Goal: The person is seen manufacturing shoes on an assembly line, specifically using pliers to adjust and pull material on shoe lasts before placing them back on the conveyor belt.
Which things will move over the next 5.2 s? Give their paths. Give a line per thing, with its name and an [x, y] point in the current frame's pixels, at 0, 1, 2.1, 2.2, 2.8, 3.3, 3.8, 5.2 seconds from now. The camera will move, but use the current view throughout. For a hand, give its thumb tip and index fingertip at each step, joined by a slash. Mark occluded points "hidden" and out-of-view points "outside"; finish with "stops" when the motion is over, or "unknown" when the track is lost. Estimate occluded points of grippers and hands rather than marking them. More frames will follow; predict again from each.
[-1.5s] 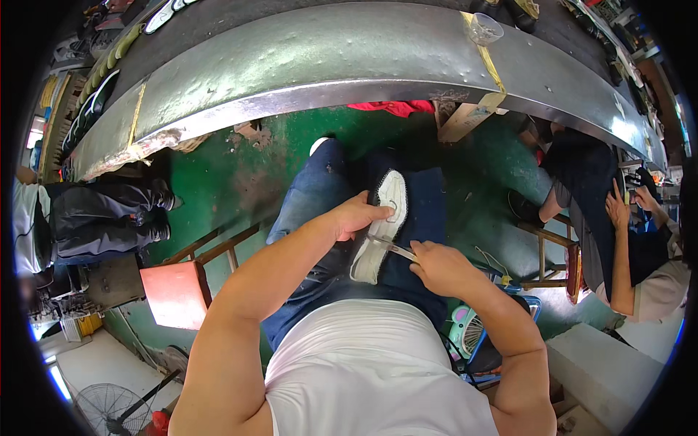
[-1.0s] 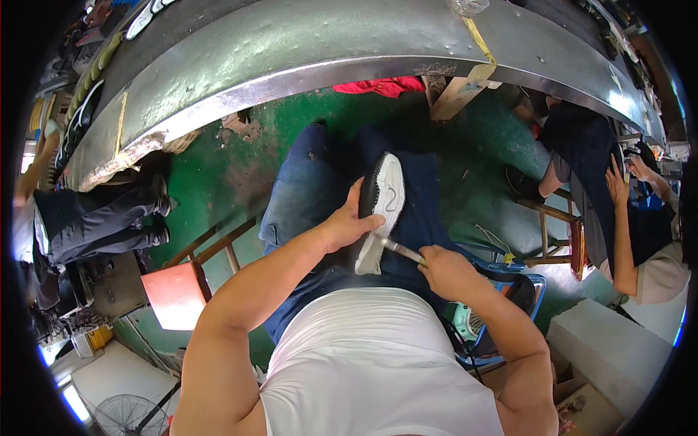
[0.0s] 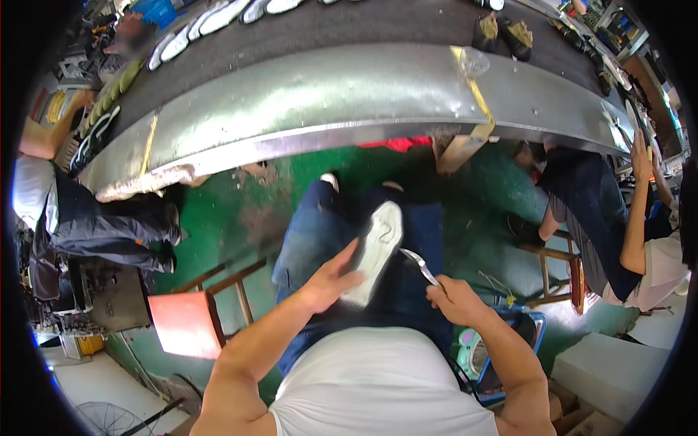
metal lasting pliers: [423, 269] [519, 91] [516, 88] [520, 83] [422, 245] [421, 224] [432, 208] [427, 228]
black and olive shoe with white insole: [373, 252] [267, 17] [292, 13] stops
black and olive shoe with white insole: [285, 4] [285, 4] [319, 50] [300, 72] [296, 106] [380, 263] [394, 265] [377, 265]
black and olive shoe with white insole: [256, 10] [256, 10] [285, 40] [264, 62] [262, 85] stops
left hand: [363, 278]/[356, 242] [304, 25]/[300, 18] [272, 74]/[252, 88] [253, 114]/[241, 125] [338, 69]/[319, 57] [397, 236]/[401, 215] [406, 244]/[407, 221] [383, 260]/[388, 209]
right hand: [428, 291]/[433, 293] [521, 103]/[532, 96] [517, 98]/[530, 90] [520, 95]/[535, 87] [412, 268]/[415, 261] [401, 255]/[416, 239] [422, 239]/[424, 223] [415, 257]/[407, 252]

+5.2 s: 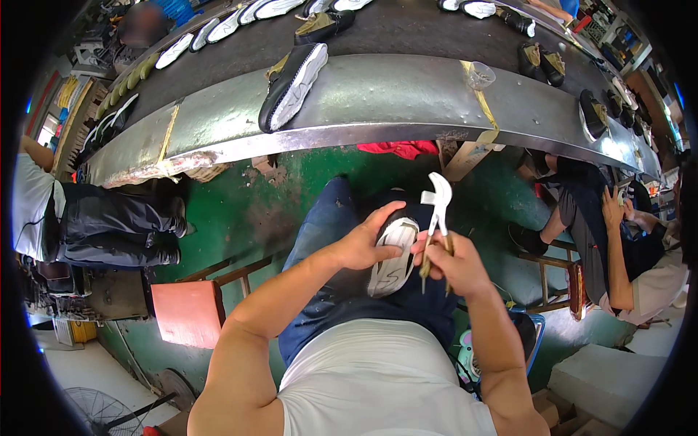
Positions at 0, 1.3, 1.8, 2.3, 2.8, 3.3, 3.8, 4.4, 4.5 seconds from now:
metal lasting pliers: [438, 223] [398, 225] [402, 245] [416, 262] [427, 236] [422, 262] [449, 270] [403, 285] [406, 286]
black and olive shoe with white insole: [393, 255] [379, 248] [382, 249] [388, 284] [394, 262] [393, 259] [401, 259] [403, 253] [406, 253]
left hand: [396, 256]/[402, 208] [379, 210]/[381, 193] [382, 217]/[379, 195] [386, 315]/[387, 261] [389, 286]/[383, 236] [377, 254]/[383, 255] [381, 295]/[380, 247] [372, 248]/[376, 245] [375, 251]/[378, 246]
right hand: [428, 250]/[419, 246] [399, 244]/[407, 244] [416, 272]/[418, 261] [401, 285]/[403, 264] [422, 255]/[417, 247] [402, 274]/[404, 268] [442, 283]/[436, 276] [411, 299]/[417, 292] [417, 302]/[423, 293]

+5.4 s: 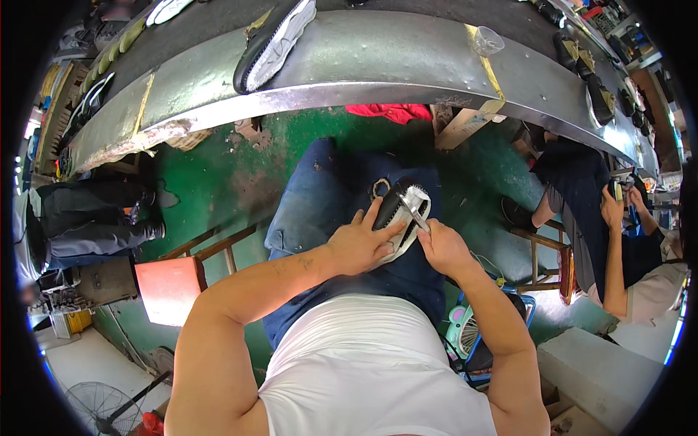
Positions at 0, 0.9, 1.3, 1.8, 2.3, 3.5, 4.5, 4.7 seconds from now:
metal lasting pliers: [418, 217] [437, 238] [410, 242] [397, 230] [402, 225] [415, 224] [412, 243] [417, 242]
black and olive shoe with white insole: [397, 221] [387, 211] [383, 225] [379, 225] [382, 221] [381, 226] [390, 224] [374, 216]
left hand: [382, 249]/[394, 220] [415, 186]/[401, 163] [365, 230]/[363, 227] [362, 209]/[374, 201] [377, 211]/[370, 190] [383, 223]/[368, 192] [381, 258]/[365, 217] [359, 236]/[355, 209]
right hand: [419, 230]/[426, 229] [430, 261]/[429, 252] [420, 272]/[415, 257] [408, 252]/[415, 247] [407, 247]/[415, 244] [413, 239]/[421, 245] [417, 262]/[417, 265] [414, 261]/[415, 268]

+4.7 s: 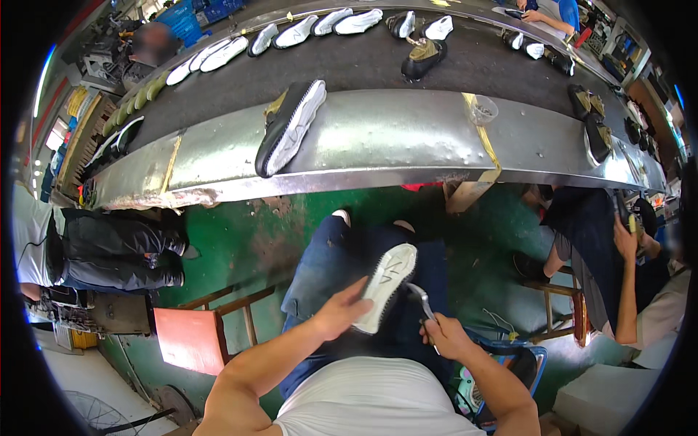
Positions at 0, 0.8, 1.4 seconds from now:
black and olive shoe with white insole: [385, 287] [375, 48] [387, 49]
black and olive shoe with white insole: [290, 128] [290, 128] [310, 163]
left hand: [371, 304]/[369, 279] [365, 67]/[367, 64] [322, 127]/[331, 97]
right hand: [423, 325]/[424, 331] [432, 309]/[420, 319] [430, 312]/[421, 320]

